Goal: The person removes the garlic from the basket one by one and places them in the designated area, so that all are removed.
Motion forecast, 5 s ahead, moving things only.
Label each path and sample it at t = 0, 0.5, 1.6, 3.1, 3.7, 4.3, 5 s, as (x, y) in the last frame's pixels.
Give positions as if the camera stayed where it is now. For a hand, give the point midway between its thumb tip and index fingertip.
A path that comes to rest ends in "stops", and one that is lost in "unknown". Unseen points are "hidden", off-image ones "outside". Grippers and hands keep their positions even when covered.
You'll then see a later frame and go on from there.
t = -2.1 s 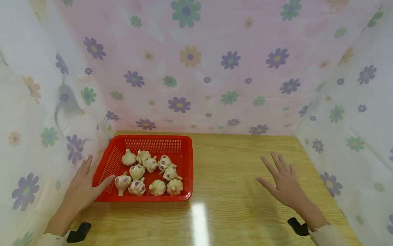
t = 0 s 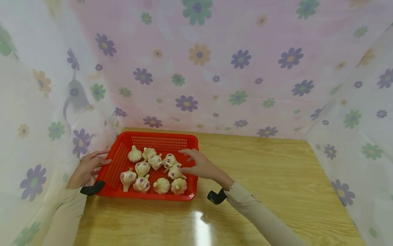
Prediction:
white garlic bulb with purple marks: (176, 172) (176, 172) (174, 174) (192, 147) (203, 145) (211, 147) (215, 153)
right hand: (182, 162) (176, 167) (174, 174) (192, 144) (204, 141) (212, 143) (216, 149)

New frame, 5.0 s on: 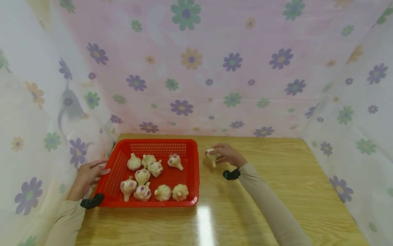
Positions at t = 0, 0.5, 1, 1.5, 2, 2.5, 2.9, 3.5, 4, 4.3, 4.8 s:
right hand: (213, 151) (212, 153) (215, 154) (214, 155) (215, 154) (217, 149) (217, 146) (212, 146) (201, 146) (195, 148) (186, 149)

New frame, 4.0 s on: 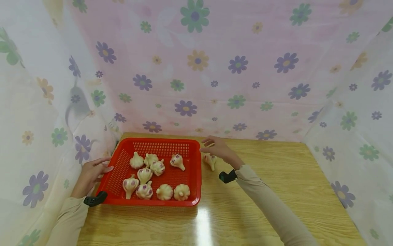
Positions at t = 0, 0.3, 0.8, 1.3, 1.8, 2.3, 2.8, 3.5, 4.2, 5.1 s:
white garlic bulb with purple marks: (177, 161) (177, 161) (177, 161) (177, 161) (176, 162) (176, 165) (176, 161) (179, 156) (189, 152) (202, 153)
right hand: (204, 147) (198, 148) (189, 149) (181, 153) (177, 160) (176, 163) (175, 157) (179, 152) (190, 149) (204, 148)

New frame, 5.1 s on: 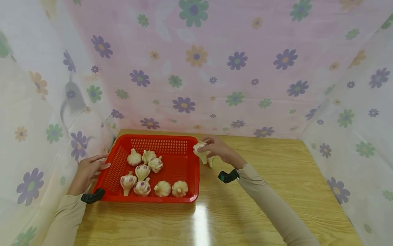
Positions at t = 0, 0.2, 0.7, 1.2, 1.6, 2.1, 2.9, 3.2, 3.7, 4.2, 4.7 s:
white garlic bulb with purple marks: (200, 150) (204, 150) (212, 150) (217, 150) (220, 152) (221, 154) stops
right hand: (203, 146) (207, 145) (214, 144) (220, 145) (223, 147) (225, 149) (226, 152) stops

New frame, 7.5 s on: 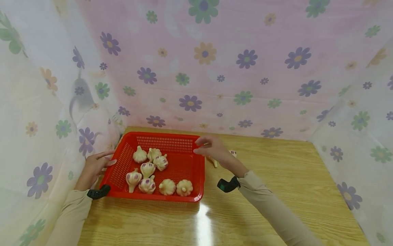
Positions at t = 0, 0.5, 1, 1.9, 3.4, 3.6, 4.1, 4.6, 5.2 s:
white garlic bulb with purple marks: (161, 163) (161, 163) (161, 163) (161, 162) (162, 174) (163, 173) (166, 167) (169, 166) (172, 164)
right hand: (198, 148) (183, 153) (174, 159) (161, 164) (164, 175) (166, 174) (168, 169) (169, 168) (172, 166)

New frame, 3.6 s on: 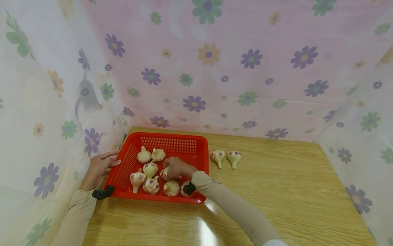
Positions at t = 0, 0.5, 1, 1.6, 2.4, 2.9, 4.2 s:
white garlic bulb with purple marks: (166, 174) (170, 168) (174, 167) (176, 165) (188, 159) (199, 155) (225, 151)
right hand: (169, 174) (171, 170) (173, 169) (176, 167) (188, 160) (199, 155) (226, 150)

